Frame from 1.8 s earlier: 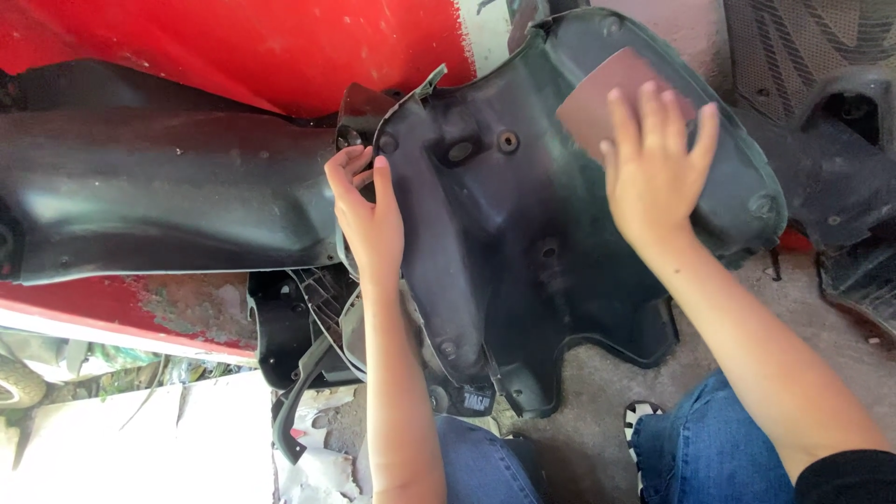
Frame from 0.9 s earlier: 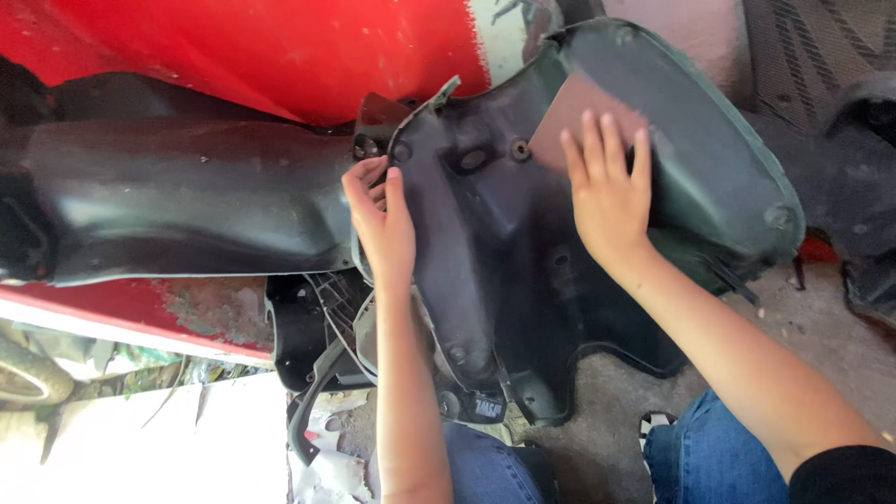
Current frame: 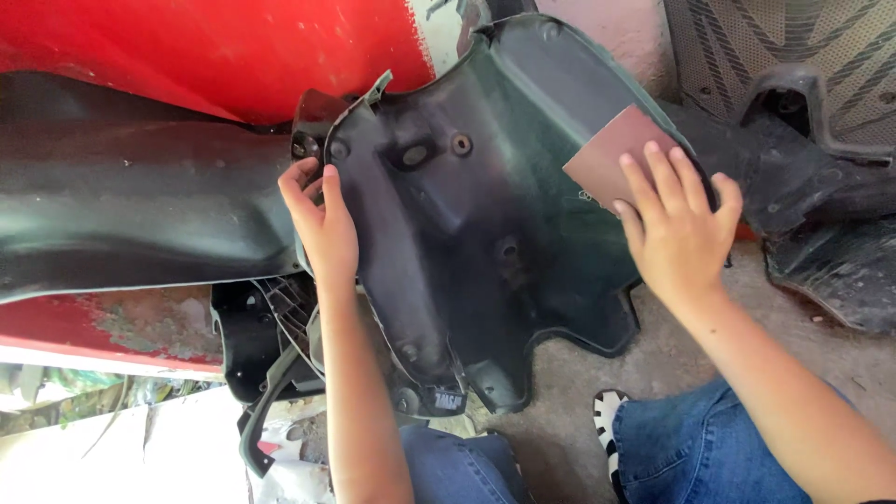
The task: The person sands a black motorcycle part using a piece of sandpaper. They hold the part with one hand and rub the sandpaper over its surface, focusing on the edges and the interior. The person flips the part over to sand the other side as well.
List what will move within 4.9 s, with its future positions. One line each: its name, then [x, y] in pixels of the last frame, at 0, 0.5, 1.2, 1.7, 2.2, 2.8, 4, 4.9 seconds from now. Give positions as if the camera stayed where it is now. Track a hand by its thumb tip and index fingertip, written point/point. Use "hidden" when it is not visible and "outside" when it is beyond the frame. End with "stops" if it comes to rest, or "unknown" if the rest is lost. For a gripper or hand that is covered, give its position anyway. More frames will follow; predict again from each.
reddish-brown sandpaper sheet: [626, 165] [608, 170] [531, 175] [442, 236] [434, 250] [391, 196] [391, 219] [426, 303]
left hand: [327, 171]/[313, 161] [339, 189]/[322, 169] [356, 247]/[358, 206] [355, 244]/[367, 206] [354, 249]/[366, 216] [360, 254]/[401, 232] [360, 258]/[402, 232] [354, 260]/[418, 240]
right hand: [619, 204]/[627, 164] [607, 209]/[605, 172] [540, 216]/[531, 166] [452, 269]/[446, 221] [454, 293]/[437, 228] [395, 218]/[381, 178] [379, 250]/[362, 207] [437, 341]/[412, 307]

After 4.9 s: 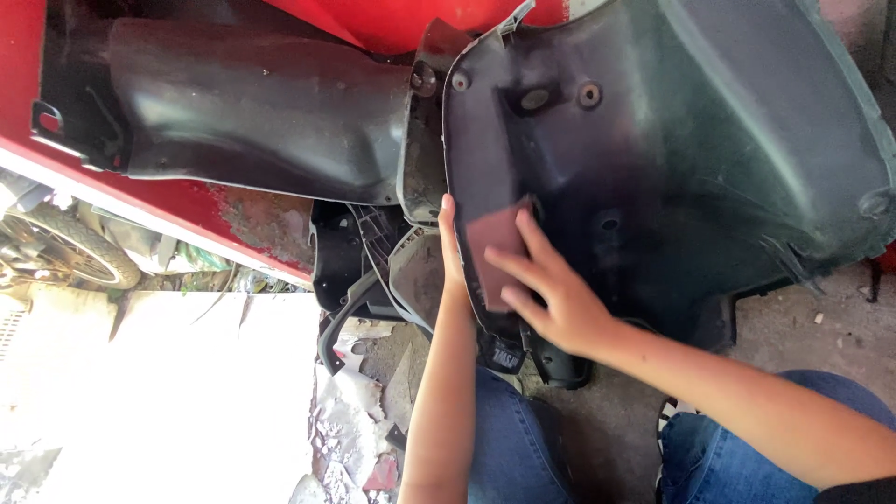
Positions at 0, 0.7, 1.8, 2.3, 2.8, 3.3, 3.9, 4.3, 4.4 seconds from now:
reddish-brown sandpaper sheet: [504, 255] [519, 205] [523, 192] [534, 163] [517, 181] [527, 173] [652, 126] [557, 173] [548, 180]
left hand: [443, 199]/[508, 194] [442, 202]/[486, 187] [440, 205]/[489, 192] [440, 205]/[487, 191] [437, 205]/[483, 190] [441, 201]/[484, 183] [447, 200]/[472, 176] [441, 201]/[484, 183] [441, 200]/[487, 185]
right hand: [505, 294]/[490, 255] [519, 230]/[545, 169] [526, 218]/[539, 163] [531, 188]/[540, 150] [514, 218]/[526, 161] [527, 208]/[523, 163] [619, 173]/[618, 121] [543, 218]/[545, 165] [541, 215]/[538, 163]

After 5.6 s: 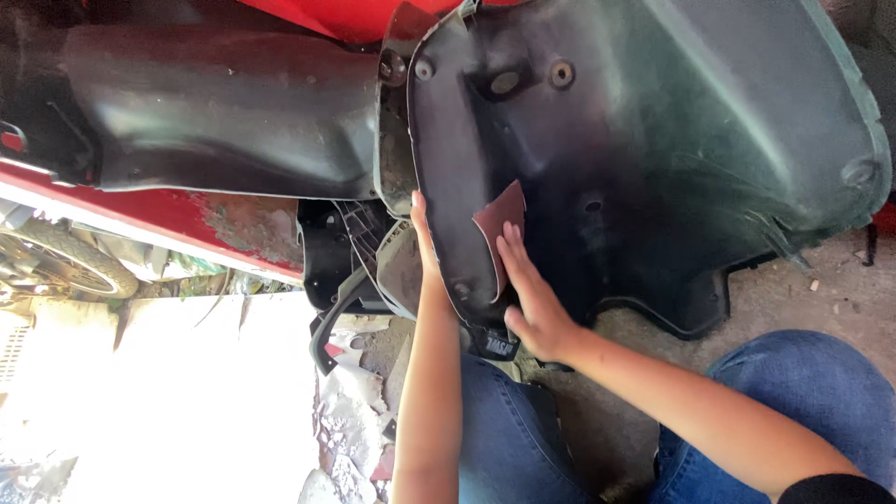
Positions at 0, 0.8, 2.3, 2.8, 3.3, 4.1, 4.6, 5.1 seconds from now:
reddish-brown sandpaper sheet: [501, 235] [493, 198] [521, 144] [479, 175] [517, 173] [523, 170] [504, 167] [511, 195]
black plastic motorcycle leg shield panel: [601, 168] [594, 169] [603, 166] [601, 167] [594, 168] [585, 162] [563, 164] [559, 167]
left hand: [412, 198]/[458, 181] [406, 196]/[459, 175] [411, 201]/[464, 176] [409, 199]/[455, 174] [416, 197]/[449, 175] [414, 194]/[443, 167] stops
right hand: [511, 309]/[509, 233] [496, 264]/[497, 198] [505, 169]/[507, 120] [480, 207]/[497, 142] [522, 174]/[522, 143] [535, 164]/[537, 156] [511, 206]/[516, 154] [501, 246]/[503, 199]

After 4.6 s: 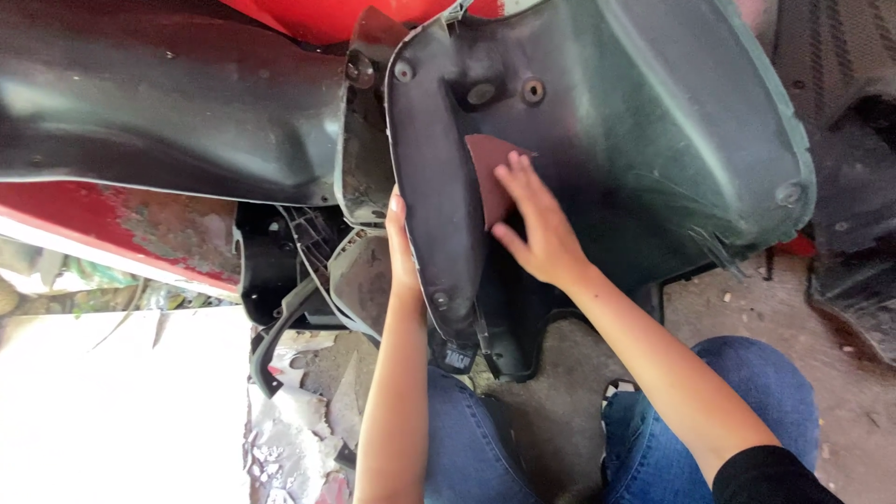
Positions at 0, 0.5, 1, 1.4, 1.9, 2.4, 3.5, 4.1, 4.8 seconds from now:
reddish-brown sandpaper sheet: [497, 176] [501, 206] [471, 226] [491, 190] [583, 132] [577, 141] [602, 114] [605, 71] [636, 97]
left hand: [393, 197]/[421, 171] [394, 195]/[424, 168] [386, 191]/[433, 172] [386, 197]/[439, 180] [397, 200]/[421, 174] stops
right hand: [500, 217]/[510, 164] [488, 258]/[490, 209] [480, 274]/[477, 234] [487, 232]/[486, 184] [566, 173]/[557, 130] [562, 182]/[563, 139] [575, 163]/[588, 109] [574, 119]/[584, 65] [593, 143]/[614, 94]

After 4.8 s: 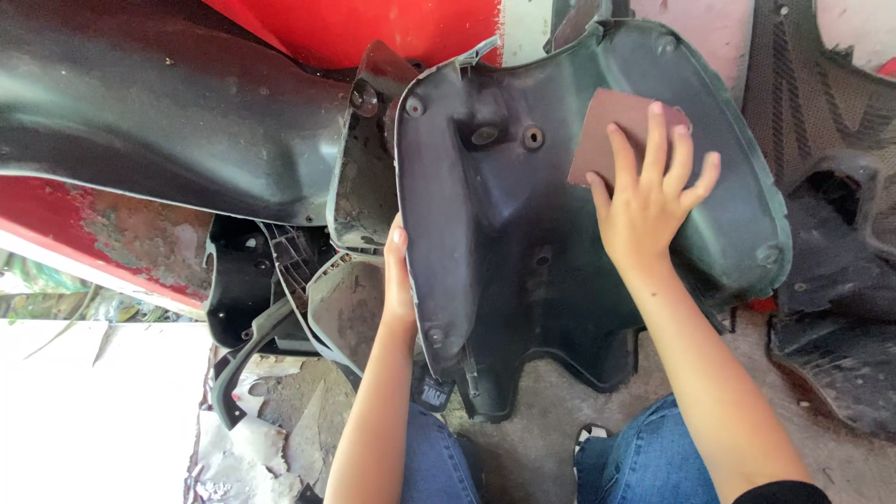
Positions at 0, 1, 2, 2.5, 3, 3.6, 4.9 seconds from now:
reddish-brown sandpaper sheet: [629, 144] [584, 169] [661, 144] [623, 184] [634, 157] [531, 182] [675, 148]
right hand: [585, 183]/[609, 139] [564, 200]/[573, 159] [616, 190]/[636, 143] [591, 232]/[595, 183] [581, 202]/[604, 152] [507, 247]/[518, 189] [632, 188]/[642, 149]

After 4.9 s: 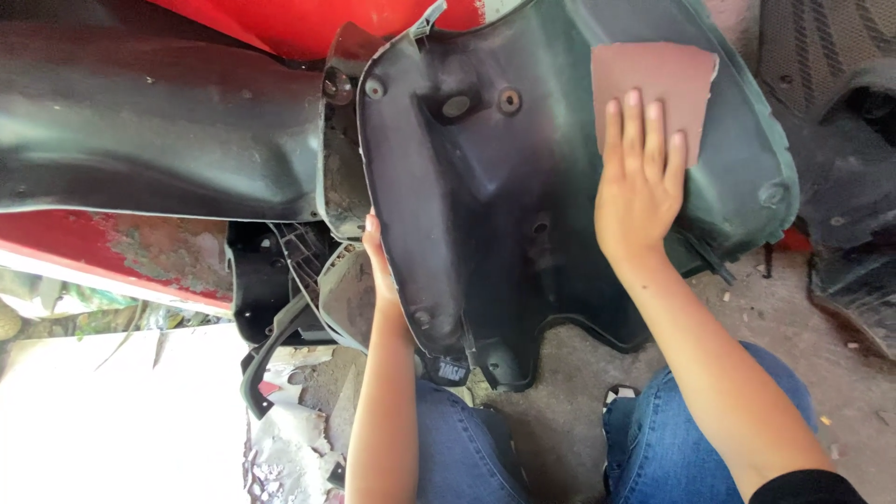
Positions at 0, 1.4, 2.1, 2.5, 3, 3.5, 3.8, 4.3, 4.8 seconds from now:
reddish-brown sandpaper sheet: [652, 104] [653, 107] [615, 74] [618, 59] [571, 79] [617, 55] [584, 90] [594, 115] [523, 168]
left hand: [365, 216]/[401, 190] [366, 220]/[395, 190] [367, 218]/[394, 186] [371, 224]/[401, 198] [368, 226]/[415, 203] [373, 229]/[415, 207] [373, 228]/[412, 204] [376, 221]/[400, 192] [368, 217]/[399, 192]
right hand: [613, 152]/[617, 109] [620, 152]/[620, 104] [597, 125]/[584, 71] [596, 100]/[586, 45] [559, 129]/[556, 81] [549, 138]/[570, 62] [542, 161]/[551, 100] [556, 174]/[563, 122] [500, 232]/[502, 168]

